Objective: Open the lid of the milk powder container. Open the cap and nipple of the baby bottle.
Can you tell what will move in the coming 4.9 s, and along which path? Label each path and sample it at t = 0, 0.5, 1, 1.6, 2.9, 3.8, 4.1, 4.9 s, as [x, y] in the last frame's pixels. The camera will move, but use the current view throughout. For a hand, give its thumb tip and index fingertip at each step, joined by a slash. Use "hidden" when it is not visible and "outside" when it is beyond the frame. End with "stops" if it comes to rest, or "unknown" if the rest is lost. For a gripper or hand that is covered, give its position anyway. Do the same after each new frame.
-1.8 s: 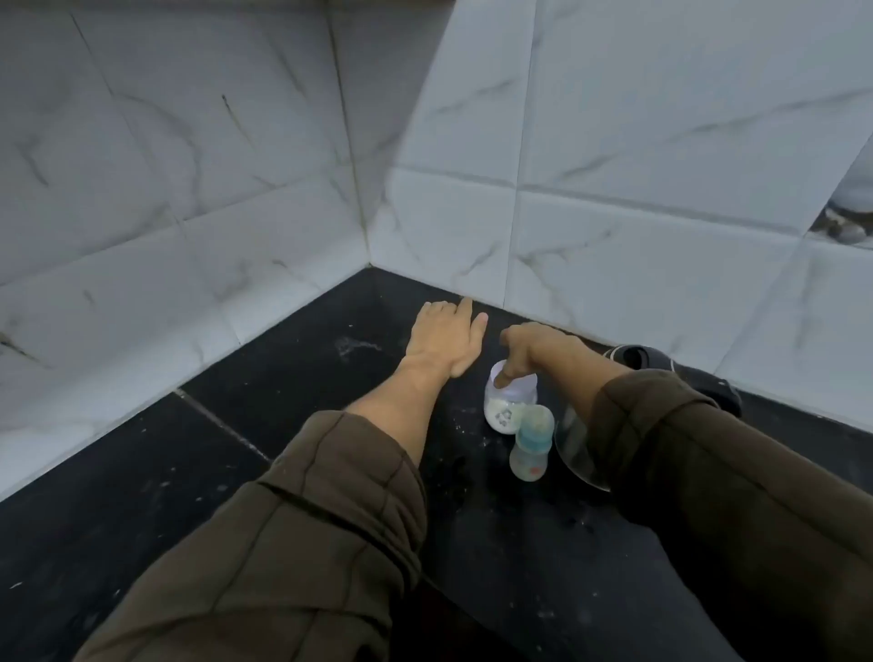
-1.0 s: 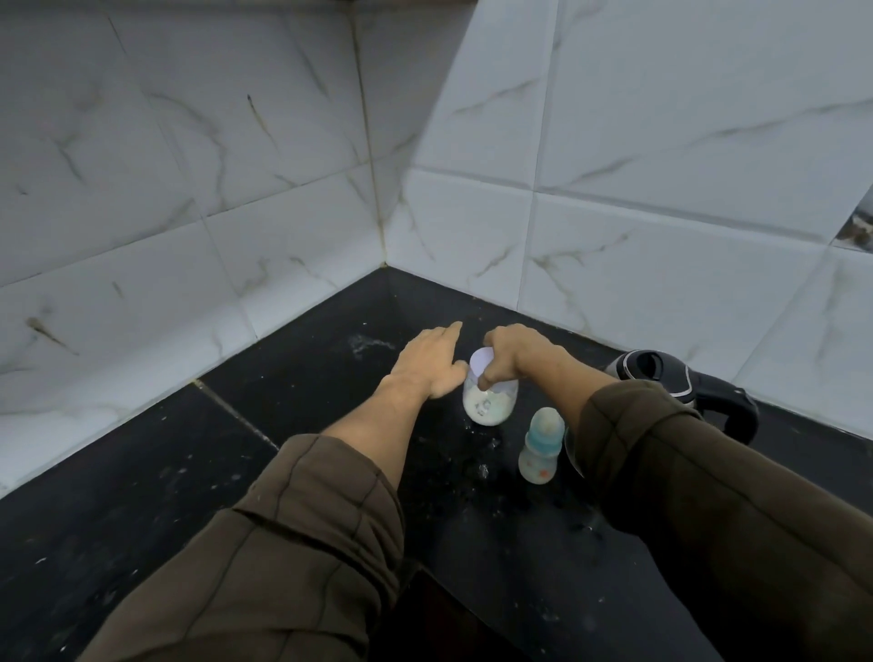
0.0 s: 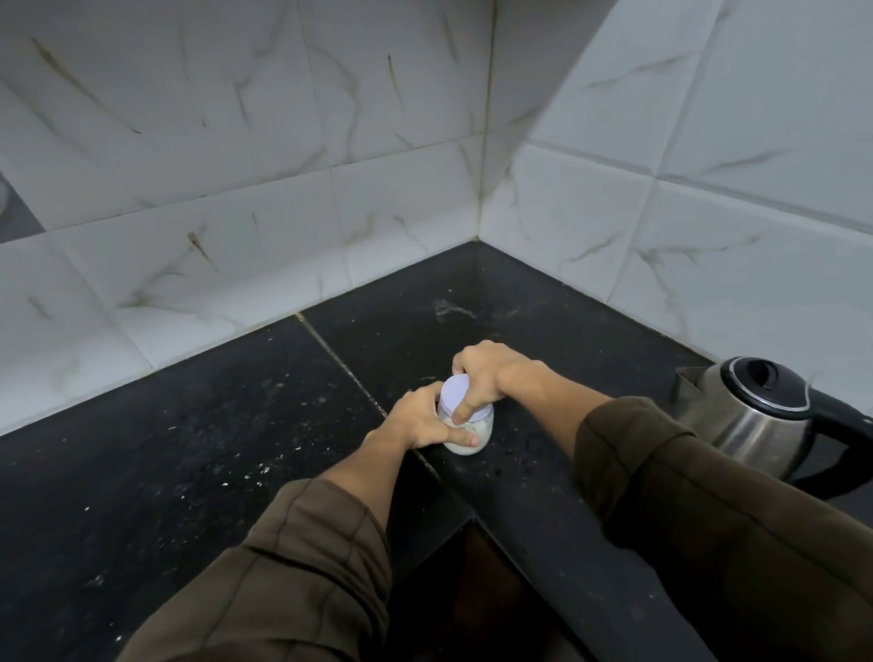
lavender jar lid: [462, 393] [458, 394] [454, 394] [456, 391] [455, 392] [461, 354] [454, 363] [461, 377]
left hand: [478, 444]/[462, 402] [477, 440]/[462, 401] [480, 435]/[458, 400] [477, 433]/[461, 397] [474, 437]/[456, 402] [428, 385]/[415, 374] [411, 374]/[404, 368] [487, 321]/[480, 306]
right hand: [459, 424]/[462, 385] [464, 427]/[462, 396] [470, 423]/[456, 393] [450, 421]/[478, 391] [456, 424]/[441, 377] [459, 375]/[475, 357] [457, 388]/[470, 372] [530, 341]/[536, 327]

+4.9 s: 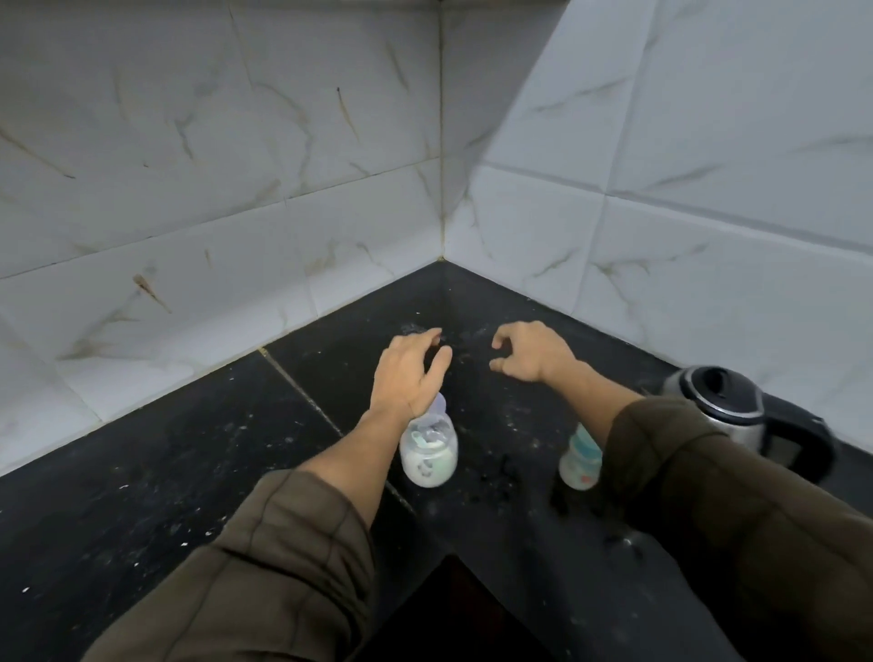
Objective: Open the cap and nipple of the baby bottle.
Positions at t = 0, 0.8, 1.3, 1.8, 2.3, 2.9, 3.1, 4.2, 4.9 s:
clear baby bottle: [580, 468] [578, 473] [547, 479] [548, 473] [557, 475] [554, 474] [552, 470] [518, 452] [515, 451]
clear dome bottle cap: hidden [585, 430] [550, 440] [581, 413] [617, 492] [622, 546] stops
bottle nipple with teal ring: [585, 442] [581, 446] [547, 453] [554, 441] [565, 443] [563, 442] [562, 443] [524, 420] [520, 422]
left hand: [449, 348]/[442, 332] [595, 483]/[562, 429] [569, 474]/[552, 461] [572, 473]/[552, 439] [586, 469]/[564, 439] [577, 479]/[555, 439] [573, 478]/[553, 441] [541, 450]/[522, 427] [540, 451]/[518, 426]
right hand: [495, 364]/[500, 349] [575, 450]/[584, 430] [552, 462]/[556, 444] [574, 439]/[579, 408] [629, 510]/[615, 480] [631, 575]/[616, 518] [596, 487]/[599, 457] [538, 440]/[521, 413] [535, 441]/[513, 415]

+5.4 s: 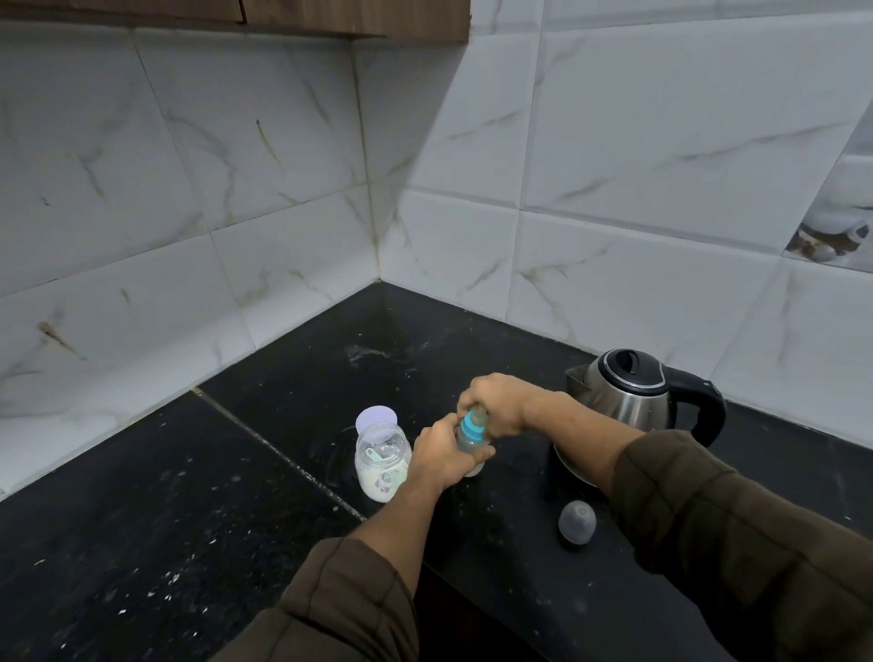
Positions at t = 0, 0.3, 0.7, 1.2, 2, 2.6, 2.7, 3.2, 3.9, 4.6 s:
clear baby bottle: [471, 453] [472, 453] [475, 453] [477, 450] [477, 448] [482, 449] [483, 449] [482, 449] [488, 455] [484, 466]
bottle nipple with teal ring: [473, 424] [476, 425] [477, 423] [480, 419] [481, 419] [486, 420] [487, 419] [527, 435] [546, 502] [543, 509]
left hand: [494, 450]/[470, 429] [494, 450]/[471, 428] [499, 451]/[474, 430] [498, 448]/[475, 426] [501, 448]/[477, 426] [504, 450]/[481, 426] [505, 449]/[481, 426] [502, 452]/[476, 434] [509, 457]/[482, 442] [509, 410]/[472, 392]
right hand: [486, 435]/[468, 417] [468, 431]/[488, 415] [470, 434]/[476, 405] [476, 432]/[475, 400] [492, 432]/[480, 418] [499, 433]/[481, 417] [500, 431]/[479, 413] [524, 449]/[529, 428] [551, 515]/[547, 484] [535, 460]/[535, 446]

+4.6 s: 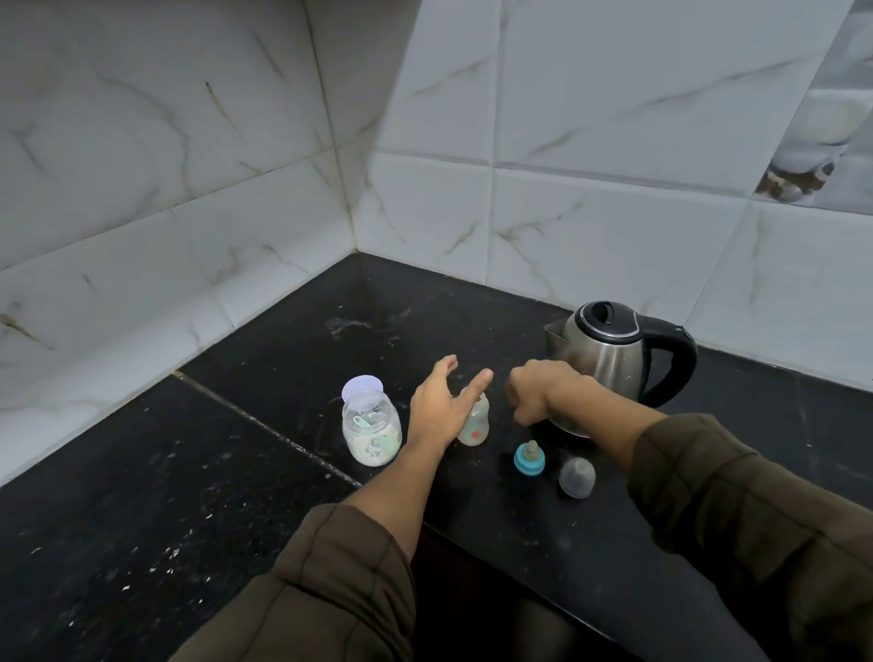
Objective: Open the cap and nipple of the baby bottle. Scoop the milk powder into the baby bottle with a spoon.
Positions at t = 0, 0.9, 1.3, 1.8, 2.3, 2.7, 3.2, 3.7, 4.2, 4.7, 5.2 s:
clear milk powder jar: [371, 431] [371, 431] [372, 432] [369, 392] [376, 371] [380, 357] [392, 356] [382, 359] [379, 364] [385, 360] [379, 352]
small pale green scoop: [362, 422] [360, 422] [359, 422] hidden hidden hidden [399, 363] [394, 364] [389, 370] [394, 367] [379, 348]
left hand: [489, 367]/[453, 355] [374, 410]/[331, 381] [391, 451]/[363, 408] [394, 400]/[360, 362] [401, 381]/[373, 340] [404, 372]/[372, 334] [421, 367]/[388, 332] [410, 373]/[373, 334] [410, 378]/[373, 335] [413, 375]/[382, 332] [405, 373]/[363, 328]
right hand: [517, 414]/[517, 402] [389, 390]/[370, 396] [387, 417]/[371, 423] [379, 415]/[360, 383] [384, 398]/[357, 358] [394, 372]/[371, 361] [399, 348]/[387, 351] [403, 343]/[394, 347] [409, 353]/[407, 354] [414, 354]/[418, 357] [410, 336]/[413, 342]

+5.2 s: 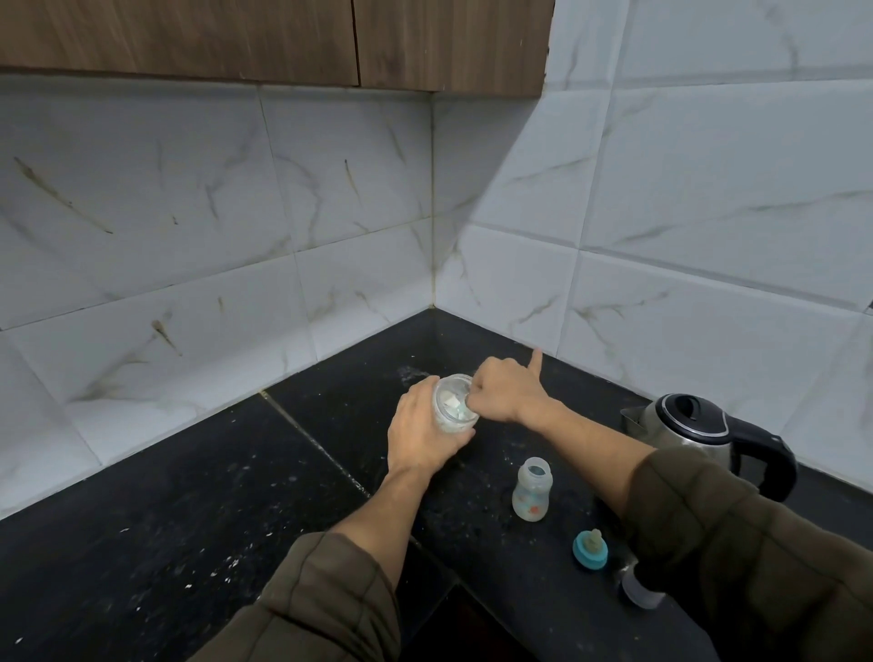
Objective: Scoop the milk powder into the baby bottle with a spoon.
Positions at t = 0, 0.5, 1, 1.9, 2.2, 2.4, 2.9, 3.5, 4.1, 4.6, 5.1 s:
clear milk powder jar: [454, 407] [451, 399] [450, 402] [430, 452] [429, 461] stops
clear baby bottle: [532, 491] [532, 491] [532, 491] [532, 491] [532, 491] [532, 491] [532, 491] [538, 488] [540, 449] [534, 423] [533, 422]
small pale green scoop: [457, 403] [459, 396] [458, 400] [441, 423] [444, 427] [447, 422] [493, 394] [557, 425] [554, 415] [545, 400] [546, 396]
left hand: [475, 432]/[442, 381] [475, 423]/[435, 379] [475, 426]/[435, 381] [454, 476]/[415, 436] [453, 483]/[413, 446] [461, 482]/[395, 432] [516, 454]/[443, 380] [565, 511]/[523, 455] [552, 464]/[531, 433] [549, 436]/[526, 404] [548, 435]/[523, 404]
right hand: [487, 396]/[489, 403] [482, 388]/[478, 398] [481, 396]/[476, 404] [464, 418]/[466, 424] [469, 419]/[469, 426] [471, 416]/[470, 424] [517, 393]/[514, 402] [583, 428]/[582, 435] [580, 420]/[579, 429] [571, 409]/[572, 415] [571, 405]/[572, 412]

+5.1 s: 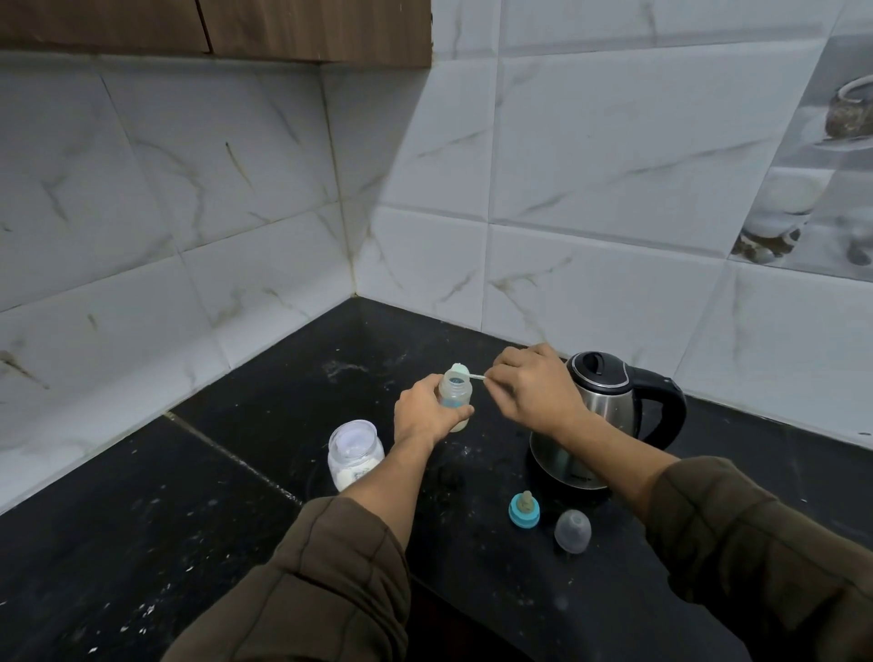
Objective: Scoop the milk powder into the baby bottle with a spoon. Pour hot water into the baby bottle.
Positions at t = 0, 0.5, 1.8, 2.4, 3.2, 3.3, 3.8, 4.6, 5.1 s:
clear baby bottle: [456, 400] [454, 456] [448, 461] stops
small pale green scoop: [465, 373] [468, 392] [352, 434] hidden hidden hidden hidden hidden hidden
left hand: [473, 410]/[448, 383] [469, 470]/[452, 446] [324, 366]/[294, 360] [326, 378]/[301, 375] [360, 353]/[345, 343] [385, 345]/[373, 334] [524, 352]/[512, 342] [561, 368]/[521, 355] [558, 357]/[535, 374]
right hand: [490, 377]/[492, 384] [492, 391]/[488, 400] [358, 415]/[361, 419] [353, 445]/[365, 435] [381, 376]/[391, 389] [408, 363]/[416, 376] [563, 338]/[560, 345] [624, 359]/[646, 401] [633, 361]/[656, 410]

